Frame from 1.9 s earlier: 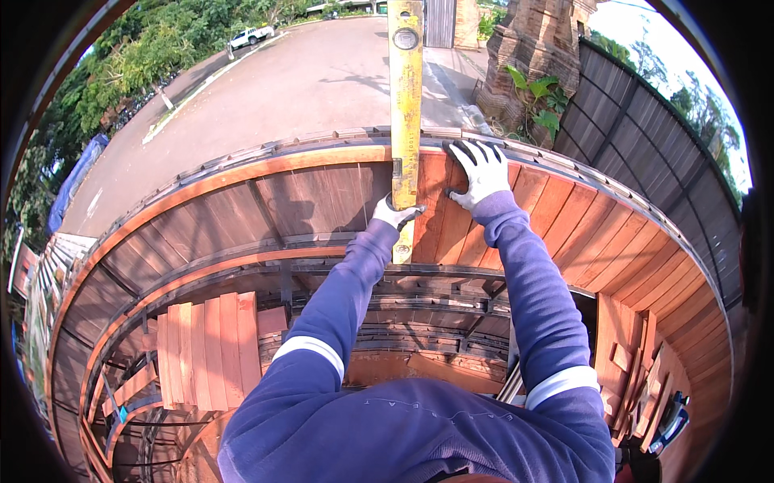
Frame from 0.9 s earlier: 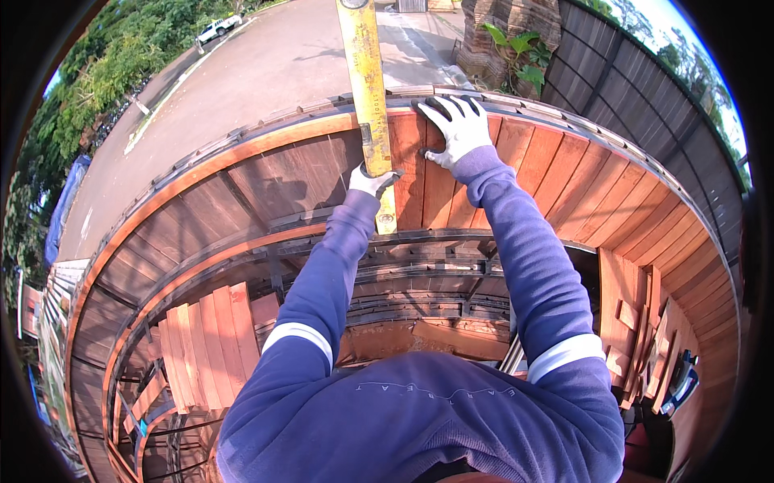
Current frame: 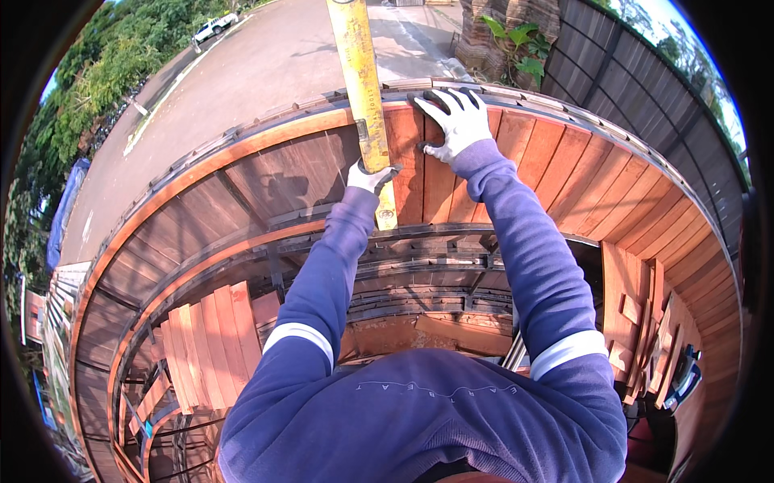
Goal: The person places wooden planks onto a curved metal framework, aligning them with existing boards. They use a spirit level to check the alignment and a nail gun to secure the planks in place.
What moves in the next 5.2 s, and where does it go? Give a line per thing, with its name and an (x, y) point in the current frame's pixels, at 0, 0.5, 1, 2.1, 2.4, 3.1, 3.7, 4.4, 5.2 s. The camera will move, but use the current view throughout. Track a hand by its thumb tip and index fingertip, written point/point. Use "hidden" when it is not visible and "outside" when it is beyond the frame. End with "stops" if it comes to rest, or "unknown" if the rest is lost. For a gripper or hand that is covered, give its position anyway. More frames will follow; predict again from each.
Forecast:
yellow spirit level: (365, 94) (366, 95) (367, 96) (368, 94) (370, 89) (371, 91) (370, 90) (346, 96) (372, 96)
right hand: (427, 144)/(417, 99) (427, 144)/(418, 98) (428, 144)/(418, 99) (427, 144)/(418, 97) (428, 145)/(419, 97) (428, 145)/(420, 97) (427, 147)/(420, 97) (594, 291)/(610, 280) (556, 354)/(554, 353)

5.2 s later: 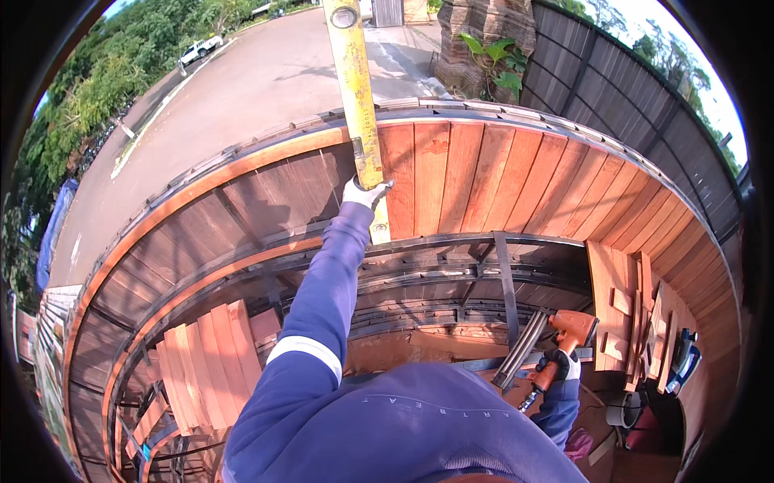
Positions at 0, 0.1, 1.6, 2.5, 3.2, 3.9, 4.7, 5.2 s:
orange pneumatic nail gun: (556, 339) (581, 322) (446, 177) (440, 174) (439, 174) (433, 180) (430, 173) (420, 178)
right hand: (553, 350)/(550, 350) (577, 339)/(570, 339) (434, 208)/(440, 199) (431, 207)/(436, 196) (431, 207)/(435, 196) (425, 210)/(433, 185) (424, 201)/(433, 172) (422, 202)/(430, 174)

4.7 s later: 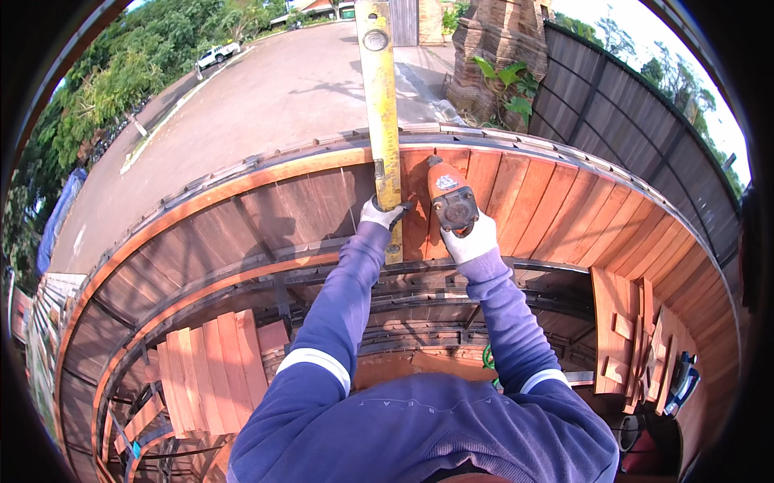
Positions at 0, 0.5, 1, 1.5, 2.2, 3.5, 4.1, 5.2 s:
yellow spirit level: (383, 129) (382, 130) (366, 132) (375, 134) (376, 136) (374, 135) (375, 136) (383, 129)
orange pneumatic nail gun: (451, 199) (442, 203) (423, 224) (486, 222) (419, 281) (417, 278) (417, 279) (458, 202)
right hand: (443, 226)/(452, 199) (440, 226)/(449, 200) (430, 249)/(440, 208) (468, 249)/(477, 233) (427, 299)/(432, 271) (429, 295)/(430, 267) (429, 297)/(431, 265) (447, 228)/(453, 208)

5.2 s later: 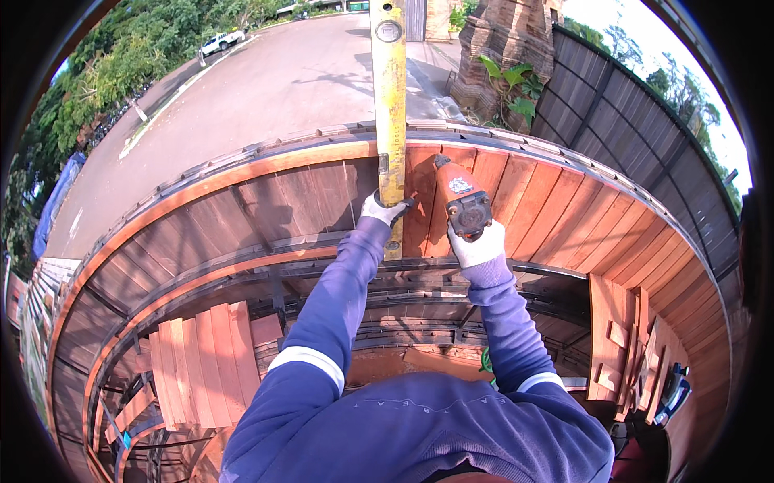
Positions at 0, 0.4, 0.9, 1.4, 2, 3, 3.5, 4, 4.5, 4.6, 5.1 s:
yellow spirit level: (389, 123) (396, 124) (393, 125) (396, 124) (396, 125) (388, 139) (384, 132) (385, 133) (379, 132) (383, 135) (384, 127)
orange pneumatic nail gun: (463, 202) (464, 199) (454, 203) (445, 202) (448, 206) (428, 289) (420, 287) (423, 287) (418, 289) (416, 286) (455, 293)
right hand: (451, 228)/(458, 207) (450, 226)/(458, 208) (444, 228)/(458, 195) (436, 230)/(449, 195) (438, 234)/(449, 200) (445, 296)/(440, 276) (436, 293)/(433, 274) (439, 294)/(436, 275) (436, 298)/(430, 275) (434, 296)/(429, 274) (469, 308)/(471, 284)

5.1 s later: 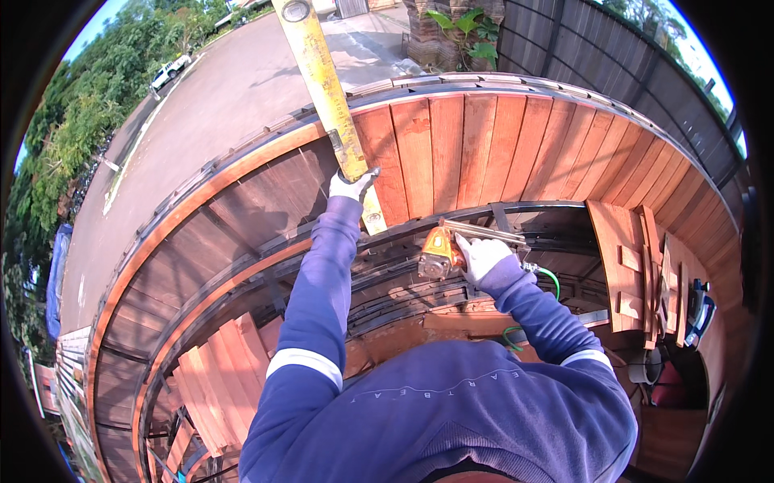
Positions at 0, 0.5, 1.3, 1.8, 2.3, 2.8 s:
orange pneumatic nail gun: (446, 250) (522, 273) (521, 279) stops
left hand: (376, 172)/(364, 164) (369, 181)/(359, 169) (368, 144)/(354, 137) (371, 146)/(359, 139) (372, 150)/(359, 140) (372, 162)/(362, 153)
right hand: (465, 262)/(462, 237) (527, 295)/(538, 268) (514, 303)/(528, 272) stops

